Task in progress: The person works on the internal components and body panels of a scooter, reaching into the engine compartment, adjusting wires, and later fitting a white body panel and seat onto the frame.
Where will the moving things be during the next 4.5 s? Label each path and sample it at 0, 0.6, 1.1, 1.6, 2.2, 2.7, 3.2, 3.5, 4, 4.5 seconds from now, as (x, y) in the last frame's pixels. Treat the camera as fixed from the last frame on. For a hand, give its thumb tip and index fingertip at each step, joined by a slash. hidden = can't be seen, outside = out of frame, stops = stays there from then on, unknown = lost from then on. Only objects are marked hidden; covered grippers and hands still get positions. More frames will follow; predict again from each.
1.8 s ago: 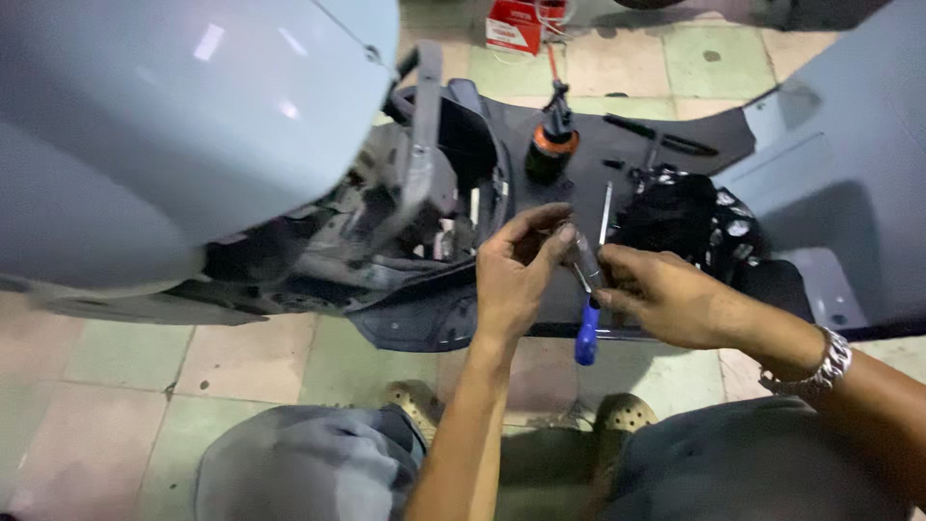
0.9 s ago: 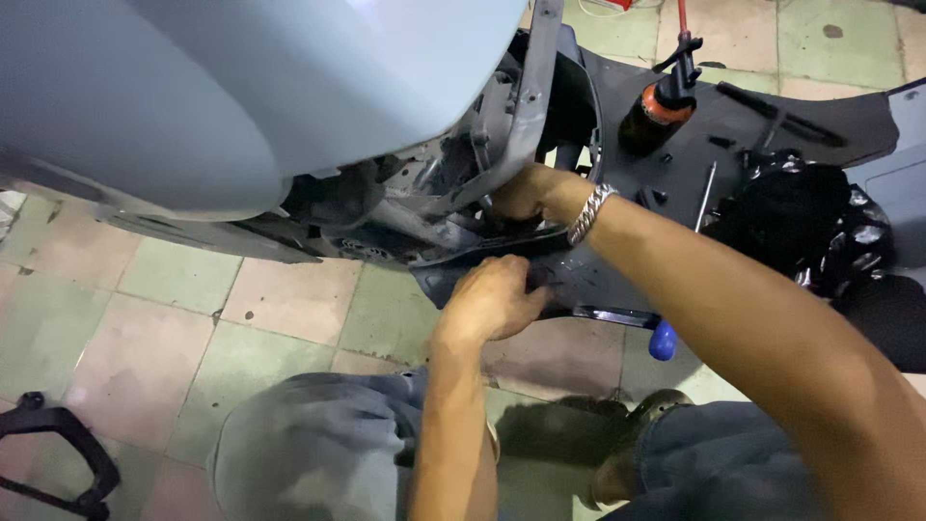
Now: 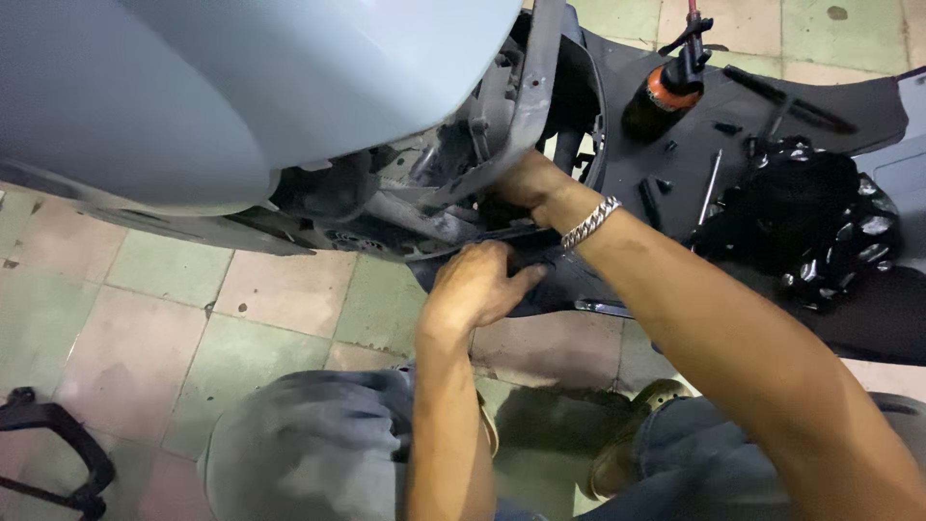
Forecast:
left hand: (541, 273)/(504, 275) (503, 207)/(488, 190) (483, 156)/(454, 141) (483, 149)/(453, 139) (486, 147)/(456, 138) (486, 149)/(456, 141) (487, 149)/(455, 141) (484, 152)/(451, 145) (486, 152)/(454, 146) (507, 258)/(490, 248)
right hand: (477, 174)/(473, 161) (482, 178)/(470, 184) (486, 162)/(474, 171) (471, 195)/(476, 174) (473, 191)/(479, 169) (472, 193)/(471, 166) (473, 195)/(473, 169) (470, 201)/(476, 170) (476, 207)/(486, 183) (483, 192)/(489, 171)

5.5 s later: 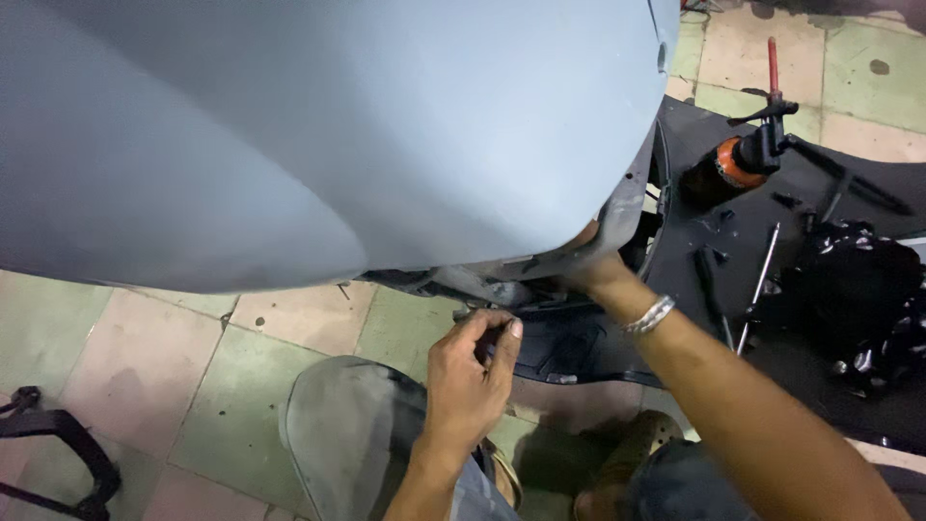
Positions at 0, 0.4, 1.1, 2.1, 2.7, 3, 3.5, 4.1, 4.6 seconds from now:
left hand: (518, 326)/(511, 322) (555, 321)/(544, 303) (553, 204)/(533, 189) (557, 204)/(541, 191) (554, 205)/(539, 203) (583, 289)/(572, 242) (567, 351)/(557, 322) (551, 347)/(547, 331) (545, 348)/(538, 330)
right hand: (542, 250)/(541, 227) (534, 250)/(530, 229) (556, 229)/(546, 225) (553, 234)/(549, 231) (553, 233)/(554, 228) (532, 239)/(525, 218) (523, 233)/(523, 229) (529, 254)/(525, 234) (542, 233)/(526, 208)

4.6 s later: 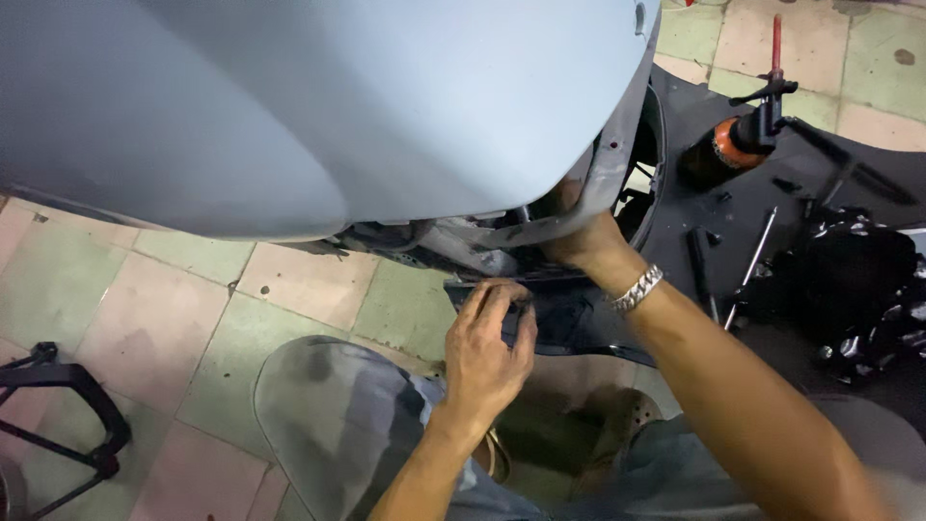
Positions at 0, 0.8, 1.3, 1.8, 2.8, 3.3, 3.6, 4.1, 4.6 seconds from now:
right hand: (540, 209)/(527, 184) (530, 225)/(533, 191) (529, 219)/(528, 181) (531, 226)/(548, 192) (533, 229)/(536, 205) (531, 231)/(544, 211) (524, 225)/(523, 204) (527, 224)/(537, 198) (529, 224)/(535, 198)

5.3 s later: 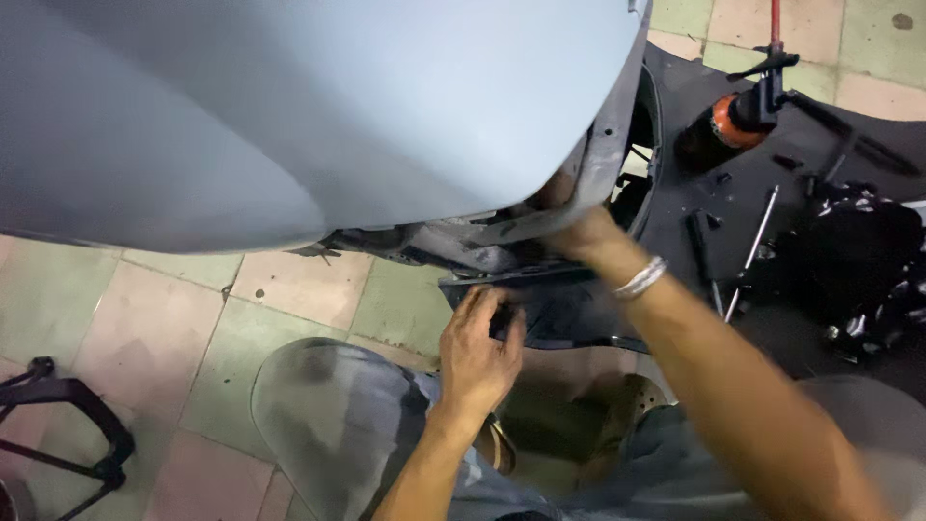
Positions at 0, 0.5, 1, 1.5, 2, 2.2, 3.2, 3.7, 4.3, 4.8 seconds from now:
black-handled screwdriver: (703, 253) (713, 221) hidden hidden hidden hidden hidden hidden hidden hidden
left hand: (518, 312)/(510, 297) (523, 310)/(516, 292) (545, 226)/(531, 227) (518, 217)/(503, 188) (536, 221)/(518, 195) (540, 223)/(523, 198) (600, 258)/(543, 219) (598, 262)/(540, 226) (601, 259)/(549, 218) (580, 247)/(543, 216)
right hand: (524, 204)/(515, 179) (691, 230)/(722, 233) (693, 153)/(728, 120) (565, 150)/(557, 125) (480, 167)/(459, 128) (475, 164)/(447, 128) (479, 184)/(466, 157) (536, 201)/(541, 167) (535, 178)/(528, 155) (532, 172)/(536, 160)

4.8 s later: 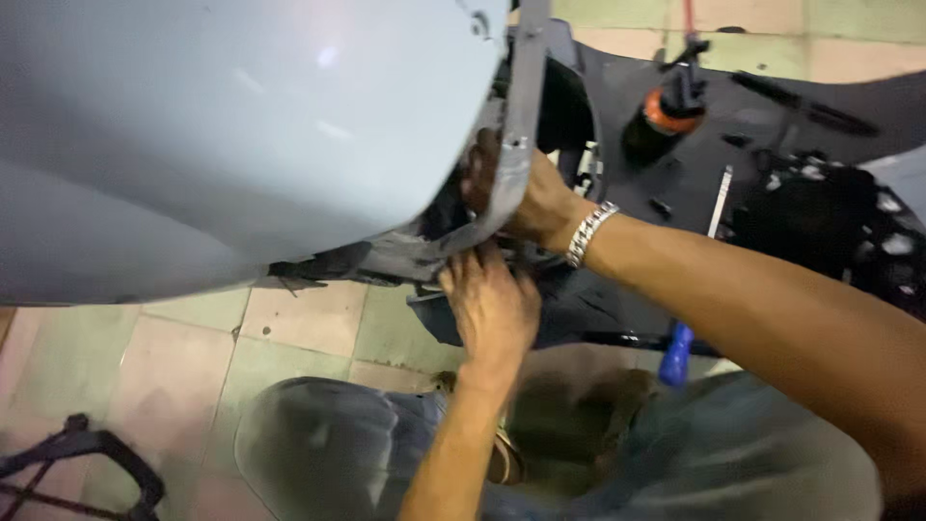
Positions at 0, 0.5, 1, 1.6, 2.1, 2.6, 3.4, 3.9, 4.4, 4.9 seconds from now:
black-handled screwdriver: hidden hidden hidden (636, 253) (640, 196) stops
left hand: (530, 256)/(492, 230) (477, 211)/(469, 218) (480, 222)/(464, 224) (661, 270)/(627, 229) (612, 338)/(612, 317) (582, 337)/(579, 311) (436, 313)/(421, 309) (417, 302)/(406, 294) (357, 298)/(359, 271) (316, 314)/(318, 290)
right hand: (483, 189)/(485, 177) (456, 178)/(466, 157) (449, 193)/(460, 181) (624, 212)/(659, 233) (654, 223)/(691, 164) (592, 249)/(593, 236) (580, 282)/(562, 246) (467, 265)/(460, 252) (469, 274)/(445, 251) (495, 225)/(473, 200)

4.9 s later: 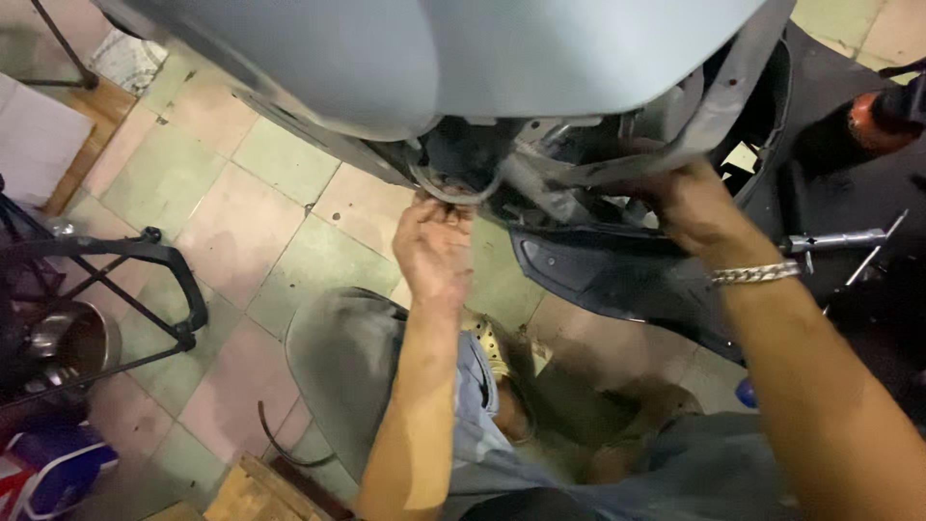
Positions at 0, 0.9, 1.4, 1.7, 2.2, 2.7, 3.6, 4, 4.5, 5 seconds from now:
grey rubber hose: (460, 197) (507, 234) (449, 285) (478, 328) (412, 259) (458, 318) (443, 292) (430, 248) (741, 120) (761, 127)
dark cylindrical engine part: hidden hidden hidden hidden hidden hidden hidden hidden (840, 115) (917, 123)
left hand: (423, 203)/(432, 181) (485, 230)/(500, 226) (439, 275)/(426, 238) (456, 319)/(460, 288) (382, 194)/(361, 173) (450, 194)/(436, 182) (473, 159)/(454, 133) (485, 161)/(499, 145) (480, 192)/(468, 176) (506, 197)/(499, 195)
right hand: (632, 180)/(617, 148) (620, 183)/(614, 164) (620, 178)/(616, 157) (612, 183)/(610, 161) (616, 180)/(617, 151) (602, 184)/(597, 162) (560, 170)/(540, 142) (554, 134)/(577, 98) (787, 145)/(817, 105) (857, 160)/(893, 108)

